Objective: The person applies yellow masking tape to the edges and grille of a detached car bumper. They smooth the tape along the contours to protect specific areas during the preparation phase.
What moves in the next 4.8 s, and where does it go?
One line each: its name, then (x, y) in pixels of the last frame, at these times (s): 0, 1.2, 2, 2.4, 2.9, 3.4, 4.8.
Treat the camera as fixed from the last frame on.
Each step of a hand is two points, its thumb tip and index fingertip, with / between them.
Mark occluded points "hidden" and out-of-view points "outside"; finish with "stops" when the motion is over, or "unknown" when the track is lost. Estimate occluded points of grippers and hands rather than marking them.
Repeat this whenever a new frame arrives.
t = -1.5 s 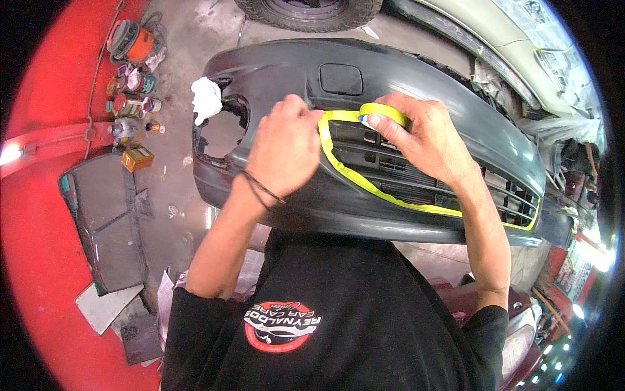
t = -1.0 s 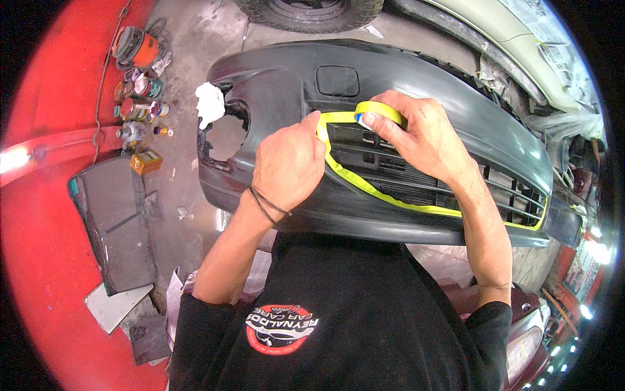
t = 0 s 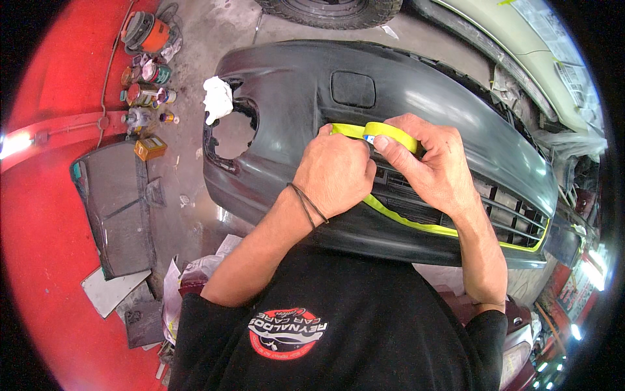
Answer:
roll of yellow masking tape: (391, 138) (394, 144) (492, 185) (493, 183) (484, 184) (484, 175) (478, 172)
left hand: (364, 162)/(352, 166) (326, 152)/(332, 125) (323, 148)/(330, 126) (325, 151)/(333, 126) (322, 151)/(332, 125) (325, 151)/(334, 127) (332, 139)/(334, 122)
right hand: (380, 142)/(384, 134) (383, 149)/(390, 147) (483, 188)/(488, 190) (480, 178)/(488, 187) (472, 174)/(482, 189) (471, 163)/(483, 177) (467, 161)/(480, 174)

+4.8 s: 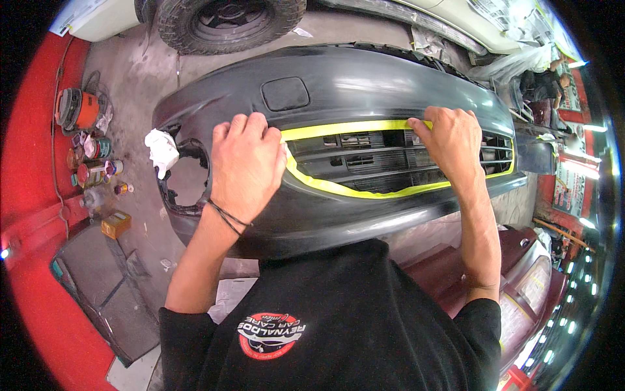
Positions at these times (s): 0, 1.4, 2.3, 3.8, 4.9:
roll of yellow masking tape: (427, 125) (521, 205) (395, 255) (388, 246) hidden
left hand: (279, 151)/(275, 133) (297, 125)/(279, 78) (271, 150)/(273, 133) (249, 124)/(250, 109) (259, 160)/(265, 137)
right hand: (413, 120)/(429, 126) (527, 205)/(522, 199) (399, 247)/(397, 254) (387, 238)/(386, 244) (368, 270)/(368, 276)

